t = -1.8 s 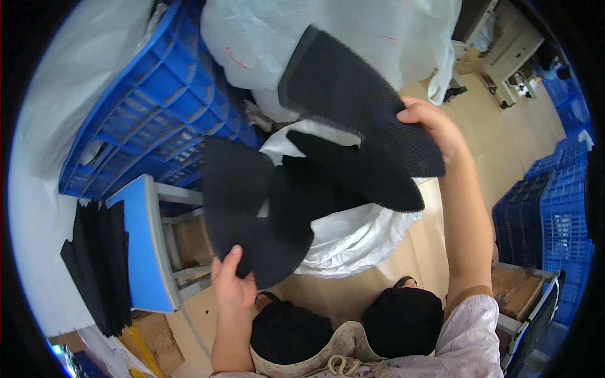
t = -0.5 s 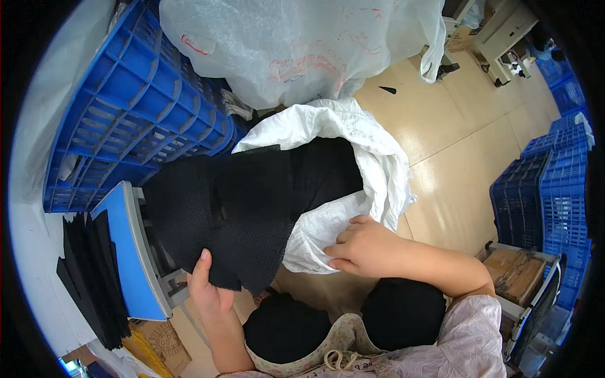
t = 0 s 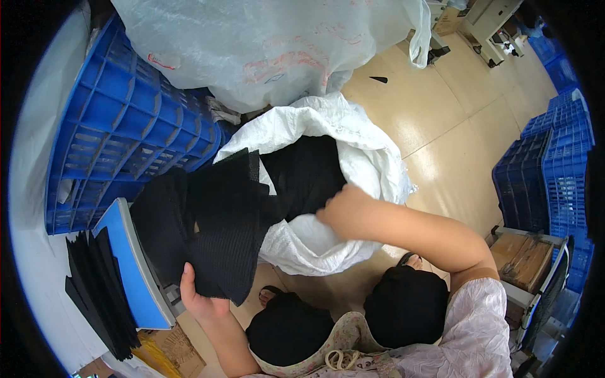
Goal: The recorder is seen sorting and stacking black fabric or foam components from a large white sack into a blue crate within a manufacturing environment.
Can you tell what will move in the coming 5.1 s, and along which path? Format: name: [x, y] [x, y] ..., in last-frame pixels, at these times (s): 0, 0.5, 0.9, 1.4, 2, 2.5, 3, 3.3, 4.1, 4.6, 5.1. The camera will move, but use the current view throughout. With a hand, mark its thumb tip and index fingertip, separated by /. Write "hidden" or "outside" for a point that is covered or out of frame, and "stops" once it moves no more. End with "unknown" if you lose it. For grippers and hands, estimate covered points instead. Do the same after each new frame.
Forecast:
stack of black fabric pieces: [206, 225] [203, 224] [202, 224] [202, 225] [192, 226] [205, 230] [217, 219] [212, 212] [242, 195] [250, 190] [218, 227]
bunch of black mesh fabric pieces: hidden [303, 189] [304, 195] [300, 183] [321, 119] [366, 115] [321, 146] [297, 163] [303, 160] [309, 162] [411, 137]
white woven sack: [320, 184] [301, 181] stops
right hand: [332, 222]/[333, 218] [313, 197]/[292, 189] [308, 186]/[296, 182] [332, 184]/[320, 178] [359, 103]/[336, 75] [412, 86]/[384, 56] [363, 108]/[341, 103] [316, 156]/[319, 127] [305, 201]/[320, 148] [310, 186]/[325, 136] [459, 147]/[454, 101]

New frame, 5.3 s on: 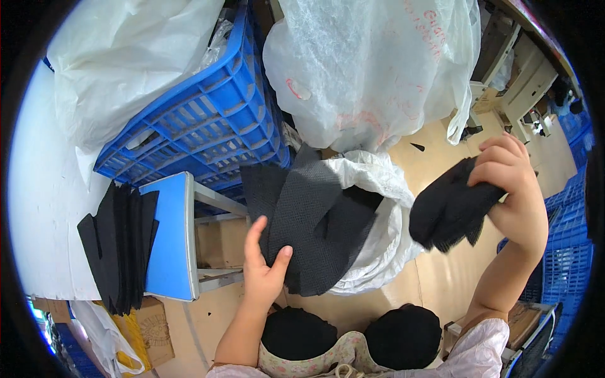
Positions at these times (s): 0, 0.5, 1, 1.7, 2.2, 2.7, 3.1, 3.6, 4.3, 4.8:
stack of black fabric pieces: [302, 222] [301, 221] [313, 231] [313, 230] [311, 228] [311, 230] [309, 230] [294, 230] [91, 247] [100, 235]
left hand: [288, 248]/[267, 222] [294, 253]/[296, 245] [314, 263]/[309, 252] [319, 273]/[309, 253] [319, 274]/[309, 251] [320, 276]/[306, 254] [322, 276]/[304, 252] [308, 269]/[292, 244] [73, 291]/[74, 278] [135, 298]/[116, 275]
right hand: [479, 199]/[476, 184] [321, 243]/[308, 239] [338, 236]/[312, 214] [338, 237]/[311, 215] [336, 236]/[310, 215] [337, 240]/[309, 218] [335, 242]/[306, 219] [316, 254]/[302, 218] [335, 239]/[329, 202] [352, 233]/[347, 230]

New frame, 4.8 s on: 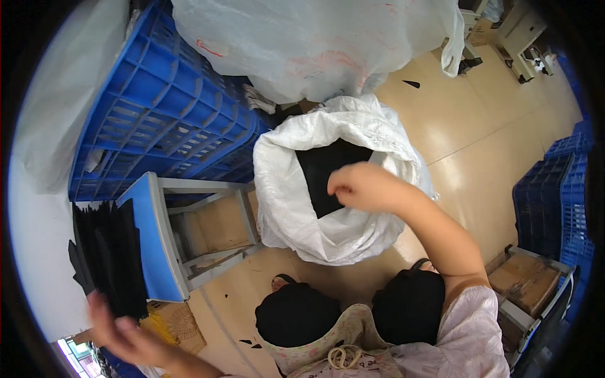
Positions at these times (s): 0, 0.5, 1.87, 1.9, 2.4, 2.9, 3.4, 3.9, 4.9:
stack of black fabric pieces: hidden [332, 182] [328, 180] [329, 179] [342, 173] [354, 189] [313, 171] [341, 186] [336, 187]
left hand: [130, 310]/[110, 294] [297, 215]/[282, 222] [319, 224]/[322, 204] [323, 222]/[324, 203] [350, 196]/[333, 173] [357, 206]/[348, 178] [279, 169]/[277, 152] [317, 212]/[306, 188] [333, 226]/[313, 196]
right hand: [347, 194]/[342, 192] [353, 218]/[357, 214] [350, 200]/[335, 177] [351, 200]/[337, 177] [363, 192]/[349, 184] [370, 194]/[353, 171] [361, 218]/[358, 205] [364, 201]/[344, 194] [373, 211]/[345, 206]

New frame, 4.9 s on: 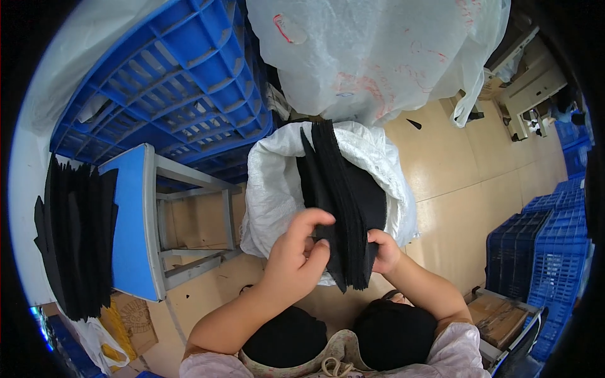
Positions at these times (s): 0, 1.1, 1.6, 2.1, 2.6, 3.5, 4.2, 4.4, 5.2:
stack of black fabric pieces: [338, 208] [336, 204] [334, 204] [343, 205] [337, 198] [55, 235] [59, 224] [59, 224] hidden
left hand: [338, 247]/[323, 213] [345, 259]/[325, 228] [343, 258]/[323, 228] [345, 259]/[330, 221] [336, 250]/[307, 194] [35, 273]/[39, 265] [305, 247]/[315, 235] [318, 236]/[311, 236] [319, 235]/[312, 233]
right hand: [367, 237]/[338, 228] [363, 237]/[333, 227] [360, 236]/[333, 229] [365, 237]/[334, 229] [362, 235]/[339, 221] [352, 251]/[329, 235] [338, 249]/[342, 248] [328, 207]/[336, 193] [321, 194]/[331, 163]

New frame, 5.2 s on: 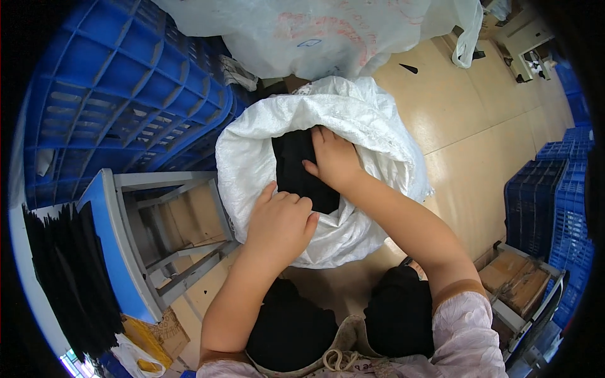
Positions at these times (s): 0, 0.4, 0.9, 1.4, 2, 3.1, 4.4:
stack of black fabric pieces: [302, 170] [302, 170] [307, 172] [325, 164] [324, 167] [330, 174] [327, 172]
left hand: [313, 216]/[304, 215] [312, 216]/[305, 212] [312, 218]/[306, 212] [308, 200]/[307, 186] [324, 188]/[320, 174] [330, 200]/[321, 173] [323, 186]/[329, 169]
right hand: [312, 164]/[316, 127] [324, 176]/[313, 133] [333, 159]/[322, 128] [374, 188]/[363, 159] [347, 199]/[337, 171] [335, 218]/[340, 179] [349, 206]/[354, 181]

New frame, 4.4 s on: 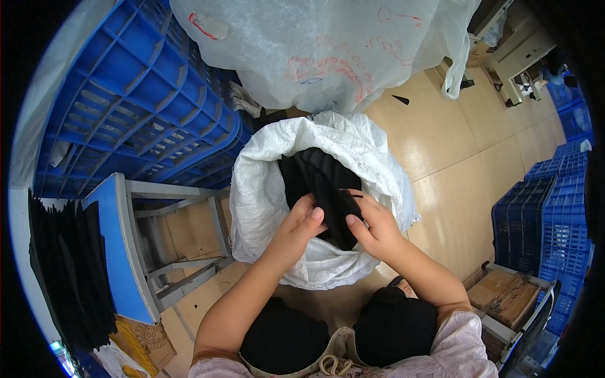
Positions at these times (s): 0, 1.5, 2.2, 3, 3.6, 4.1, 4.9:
stack of black fabric pieces: [323, 194] [321, 195] [333, 192] [414, 155] [287, 213] [271, 226] [50, 266]
left hand: [318, 208]/[323, 193] [318, 212]/[316, 194] [304, 211]/[307, 197] [266, 239]/[261, 217] [197, 226]/[251, 219] [248, 264]/[241, 234] unknown
right hand: [340, 227]/[345, 205] [340, 224]/[345, 199] [365, 202]/[365, 180] [444, 185]/[465, 129] [303, 293]/[280, 286] [309, 302]/[282, 299] [331, 232]/[316, 218]

